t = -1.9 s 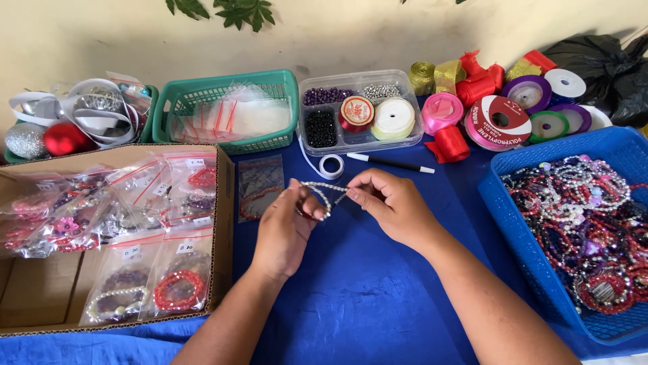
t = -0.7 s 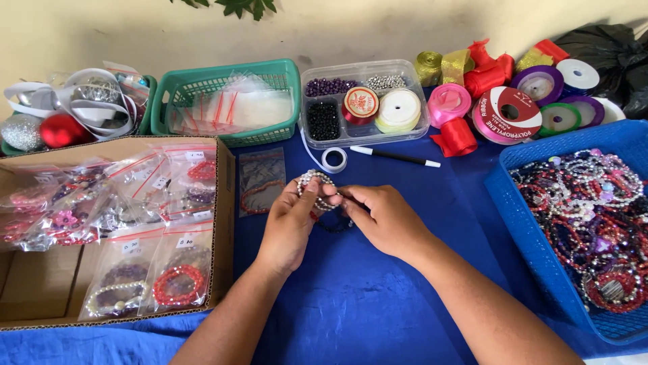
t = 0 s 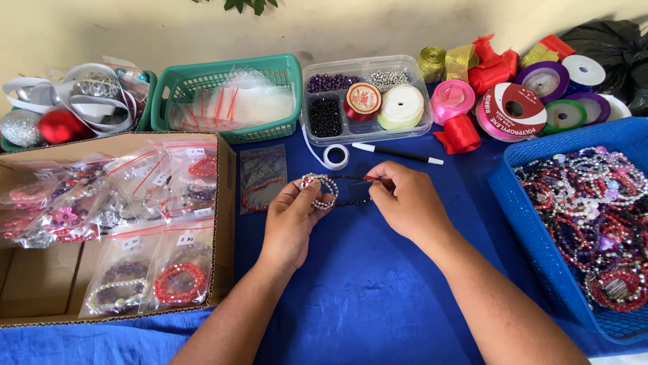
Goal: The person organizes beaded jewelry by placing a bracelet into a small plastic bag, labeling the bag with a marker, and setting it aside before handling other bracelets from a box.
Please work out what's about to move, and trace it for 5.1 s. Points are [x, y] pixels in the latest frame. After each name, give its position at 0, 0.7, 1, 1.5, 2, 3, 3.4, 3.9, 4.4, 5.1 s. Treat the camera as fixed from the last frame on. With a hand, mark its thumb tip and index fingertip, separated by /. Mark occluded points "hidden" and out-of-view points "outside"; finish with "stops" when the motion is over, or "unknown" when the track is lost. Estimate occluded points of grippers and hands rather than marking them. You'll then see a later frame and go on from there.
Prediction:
bunch of silver, red and black beaded bracelet loops: [329, 192] [326, 187] [320, 190] [314, 190] [331, 194] [340, 200] [349, 210] stops
left hand: [313, 183]/[319, 185] [307, 182]/[313, 184] [302, 181]/[310, 183] [293, 181]/[299, 181] [333, 196]/[333, 191] [325, 191]/[334, 176] [340, 209]/[337, 193] [339, 209]/[338, 187] [357, 242]/[341, 189] [365, 220]/[331, 169]
right hand: [373, 186]/[370, 179] [388, 166]/[386, 161] [380, 177]/[372, 171] [361, 188]/[363, 190] [342, 191]/[339, 196] [341, 204]/[348, 176] [354, 204]/[353, 183] [365, 212]/[360, 182] [366, 215]/[361, 191] [356, 175]/[363, 182]

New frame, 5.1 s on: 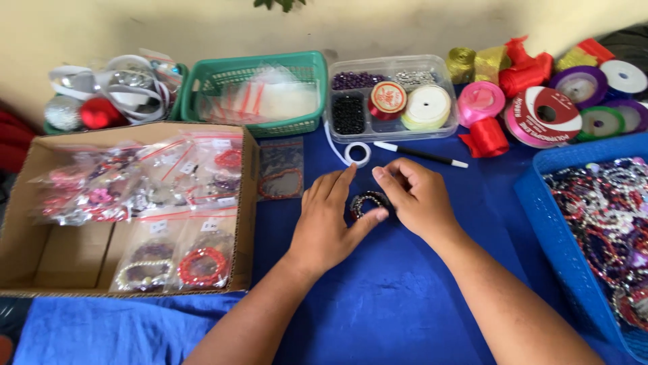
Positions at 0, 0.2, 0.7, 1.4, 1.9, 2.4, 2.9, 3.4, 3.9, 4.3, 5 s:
small clear plastic zip bag: hidden hidden hidden [282, 73] [316, 120] [357, 177] [366, 183] [358, 188] [358, 192] [359, 197] [345, 213]
left hand: [383, 217]/[352, 165] [361, 203]/[346, 177] [278, 101]/[248, 96] [271, 82]/[264, 86] [365, 180]/[363, 172] [353, 186]/[354, 179] [356, 189]/[354, 185] [355, 189]/[348, 187] [351, 195]/[346, 182] [371, 225]/[346, 161] [354, 240]/[336, 187]
right hand: [376, 172]/[383, 179] [383, 170]/[387, 181] [391, 168]/[389, 179] [388, 168]/[392, 180] [382, 180]/[390, 149] [367, 184]/[367, 172] [386, 167]/[383, 162] [367, 189]/[363, 183] [373, 196]/[370, 184] [362, 210]/[356, 180] [376, 238]/[368, 196]

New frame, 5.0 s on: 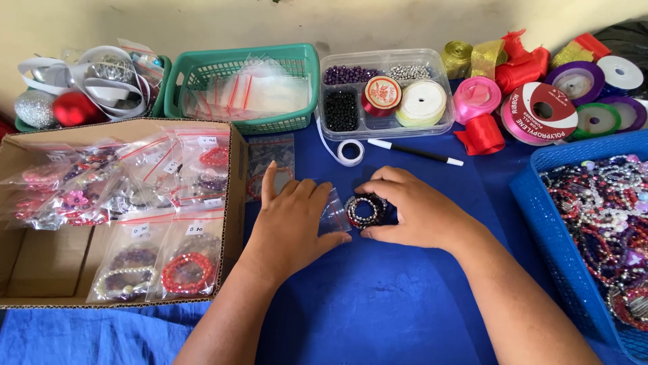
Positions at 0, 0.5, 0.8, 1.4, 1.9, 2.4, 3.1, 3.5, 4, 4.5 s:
bunch of silver, red and black beaded bracelet loops: [366, 210] [376, 202] [374, 206] [368, 209] [362, 210] [348, 216] [356, 225] [356, 226] [338, 245] [344, 234]
small clear plastic zip bag: [335, 213] [347, 213] [348, 213] [351, 213] [351, 213] [354, 212] [352, 222] [354, 221] [342, 231] [346, 218]
left hand: [345, 240]/[326, 187] [361, 244]/[344, 180] [365, 245]/[348, 180] [368, 245]/[350, 181] [367, 244]/[352, 180] [368, 244]/[353, 178] [361, 202]/[340, 165] [345, 185]/[359, 183] [349, 189]/[362, 187] [337, 177]/[353, 168]
right hand: [368, 238]/[359, 195] [377, 226]/[369, 189] [381, 232]/[363, 181] [384, 225]/[371, 194] [389, 228]/[375, 191] [370, 215]/[367, 198] [363, 194]/[362, 186] [374, 184]/[370, 187] [353, 230]/[353, 228] [372, 202]/[367, 192]

